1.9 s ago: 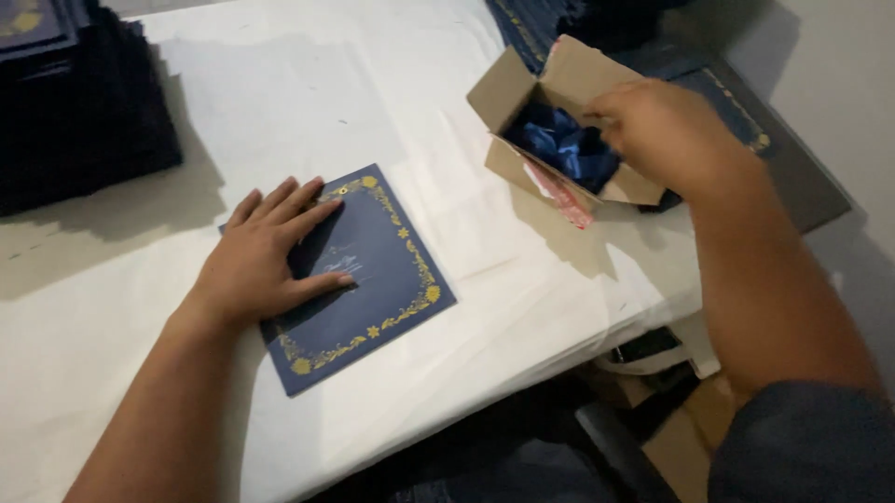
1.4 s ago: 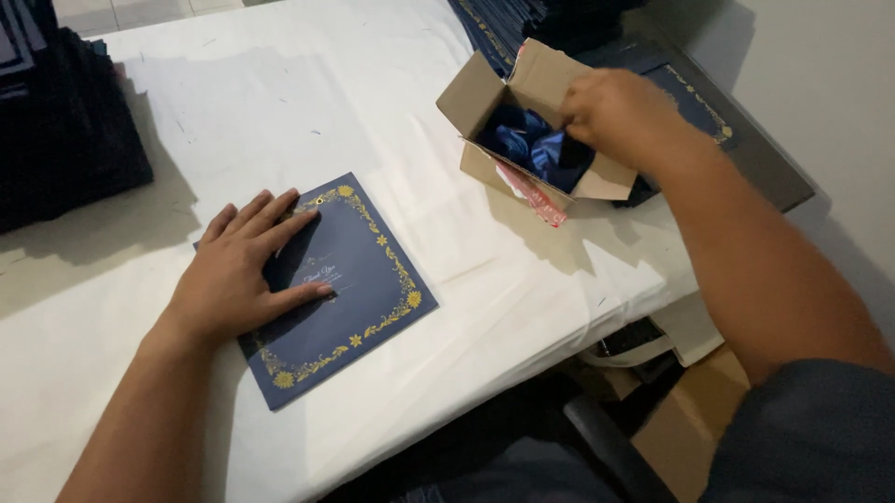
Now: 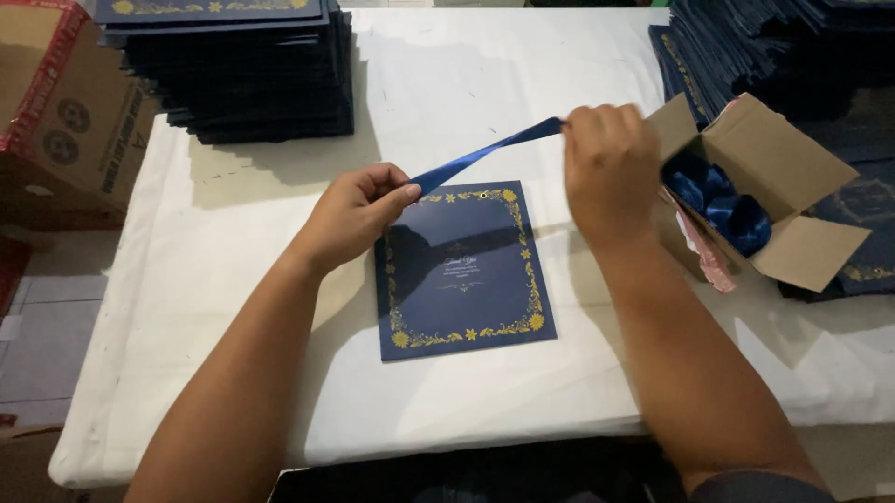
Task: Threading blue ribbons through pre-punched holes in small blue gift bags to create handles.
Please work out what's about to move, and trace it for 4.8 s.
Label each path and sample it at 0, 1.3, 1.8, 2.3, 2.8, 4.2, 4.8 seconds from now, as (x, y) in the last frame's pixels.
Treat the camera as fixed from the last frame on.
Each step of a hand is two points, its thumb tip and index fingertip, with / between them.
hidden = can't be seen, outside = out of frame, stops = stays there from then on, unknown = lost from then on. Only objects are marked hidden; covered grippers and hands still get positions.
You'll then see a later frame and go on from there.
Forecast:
blue satin ribbon: (485, 151) (535, 173) stops
left hand: (417, 193)/(419, 203) (457, 207)/(450, 214) (454, 202)/(455, 183) (448, 203)/(450, 196) (453, 215)/(457, 204) (445, 224)/(457, 215) (446, 216)/(451, 211)
right hand: (569, 129)/(572, 131) (464, 207)/(451, 182) (471, 196)/(470, 203) (469, 202)/(457, 200) (470, 205)/(459, 209) stops

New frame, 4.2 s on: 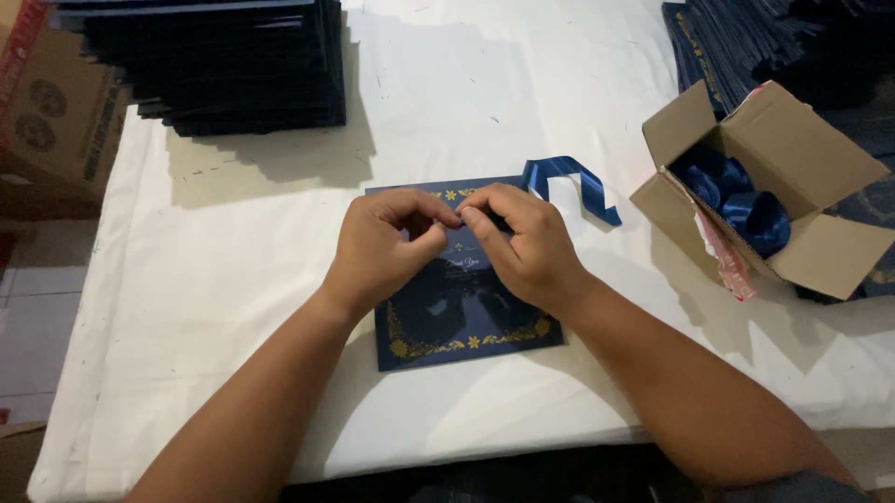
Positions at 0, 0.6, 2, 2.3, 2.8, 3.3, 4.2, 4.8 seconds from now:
navy gift bag with gold floral border: (463, 270) (463, 270) (459, 280) (448, 323) (460, 340) (463, 341) (456, 326) (465, 330)
blue satin ribbon: (537, 169) (534, 168) (555, 150) (557, 165) (524, 171) (523, 172) (472, 234) (463, 164)
left hand: (443, 227)/(457, 217) (444, 218)/(450, 212) (459, 234)/(463, 184) (450, 233)/(431, 227) (440, 239)/(458, 240) (439, 247)/(464, 235) (384, 171)/(385, 135) (481, 244)/(467, 227)
right hand: (466, 203)/(457, 216) (464, 207)/(461, 212) (518, 187)/(525, 188) (485, 191)/(492, 196) (460, 236)/(469, 241) (453, 240)/(463, 244) (453, 264)/(453, 218) (473, 195)/(467, 174)

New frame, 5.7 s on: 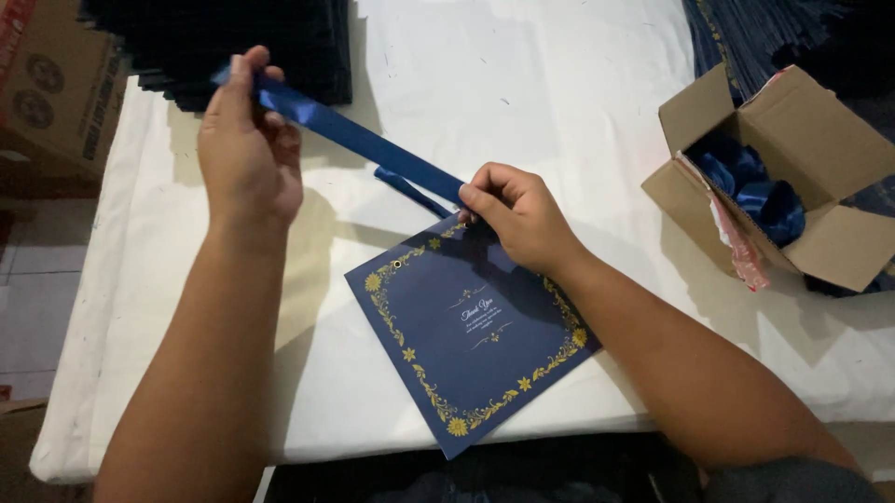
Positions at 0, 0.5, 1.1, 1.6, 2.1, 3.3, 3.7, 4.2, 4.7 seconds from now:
blue satin ribbon: (382, 151) (457, 182) (482, 188) (496, 205) (482, 209) (484, 204) (480, 204) (475, 209) (481, 230)
left hand: (239, 63)/(261, 55) (439, 160)/(421, 139) (468, 172)/(462, 179) (473, 188)/(465, 198) (468, 185)/(465, 158) (465, 196)/(468, 186) (465, 204)/(472, 194) (462, 204)/(472, 196) (459, 210)/(473, 205)
right hand: (464, 189)/(469, 210) (623, 136)/(606, 77) (481, 193)/(485, 156) (480, 208)/(472, 167) (487, 182)/(482, 186) (485, 199)/(478, 207) (489, 199)/(480, 193) (484, 202)/(471, 198) (486, 197)/(478, 208)

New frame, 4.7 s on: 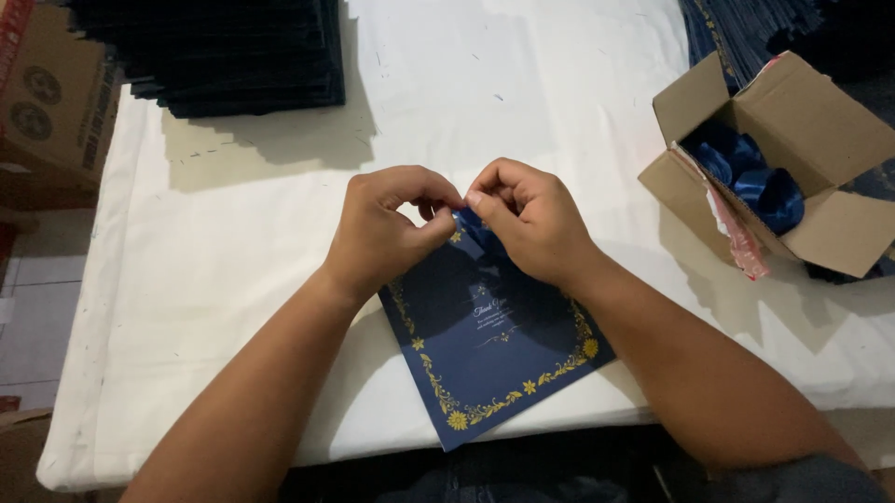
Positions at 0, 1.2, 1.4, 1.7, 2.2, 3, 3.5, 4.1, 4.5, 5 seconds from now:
navy gift bag with gold floral border: (485, 314) (485, 314) (485, 314) (485, 316) (495, 307) (509, 319) (509, 317) (511, 323) (496, 344) (490, 350)
blue satin ribbon: (473, 228) (467, 215) (466, 215) (467, 213) (507, 189) (516, 188) (511, 186) (462, 238) (470, 253) (480, 274)
left hand: (450, 209)/(463, 204) (453, 200)/(463, 205) (455, 202)/(464, 210) (409, 234)/(403, 234) (416, 242)/(418, 243) (432, 246)/(447, 245) (431, 252)/(450, 243) (376, 176)/(368, 150) (380, 167)/(362, 171) (416, 228)/(401, 237)
right hand: (477, 195)/(469, 206) (466, 193)/(461, 200) (468, 194)/(466, 199) (469, 200)/(471, 208) (434, 253)/(439, 247) (452, 256)/(461, 262) (450, 259)/(457, 266) (438, 328)/(422, 195) (528, 150)/(508, 140) (483, 220)/(494, 227)

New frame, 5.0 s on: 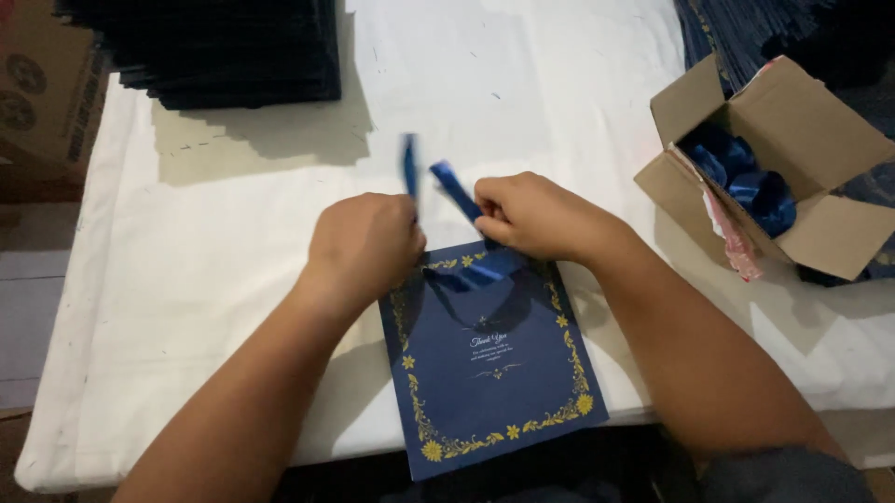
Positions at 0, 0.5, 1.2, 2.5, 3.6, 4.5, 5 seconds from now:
blue satin ribbon: (477, 272) (463, 266) (463, 257) (464, 262) (453, 197) (458, 196) (462, 200)
left hand: (413, 225)/(398, 234) (414, 187)/(402, 198) (434, 215)/(407, 222) (422, 159)/(406, 161) (435, 130)/(447, 126) (442, 140)/(444, 138) (439, 138)/(445, 136)
right hand: (481, 218)/(492, 225) (498, 171)/(498, 178) (479, 185)/(489, 176) (511, 146)/(513, 152) (459, 165)/(458, 186) (450, 168)/(460, 161) (446, 160)/(452, 161)

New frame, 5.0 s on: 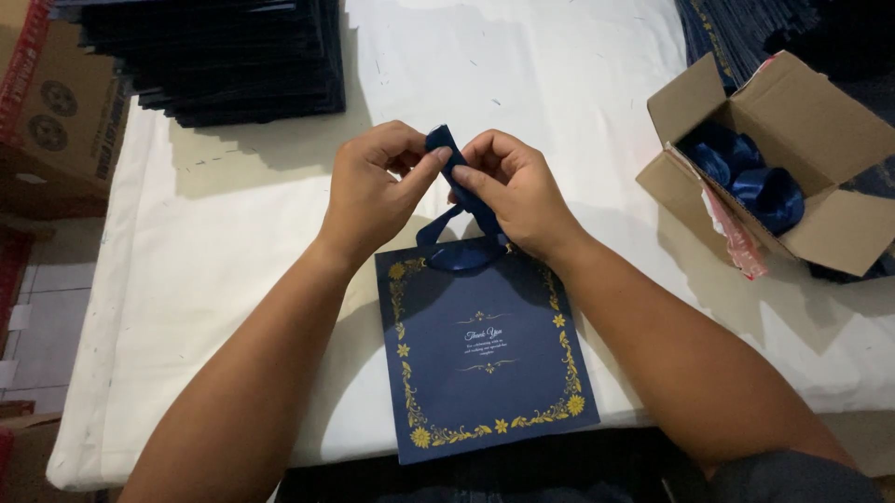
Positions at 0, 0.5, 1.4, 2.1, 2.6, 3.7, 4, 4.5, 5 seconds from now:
navy gift bag with gold floral border: (482, 344) (482, 344) (481, 341) (472, 316) (465, 299) (440, 297) (439, 294) (439, 296) (443, 286)
blue satin ribbon: (463, 207) (466, 212) (452, 204) (444, 181) (435, 165) (436, 183) (443, 180) (443, 173) (450, 165)
left hand: (439, 148)/(445, 146) (452, 178)/(459, 154) (425, 133)/(439, 136) (405, 114)/(418, 112) (397, 112)/(404, 110) (426, 195)/(411, 80) (450, 185)/(439, 69) (440, 181)/(450, 78) (436, 173)/(448, 81)
right hand: (446, 169)/(452, 169) (453, 183)/(457, 179) (445, 202)/(445, 196) (444, 185)/(444, 176) (445, 184)/(439, 189) (446, 198)/(447, 195) (456, 186)/(460, 196) (457, 179)/(463, 197) (458, 172)/(461, 187)

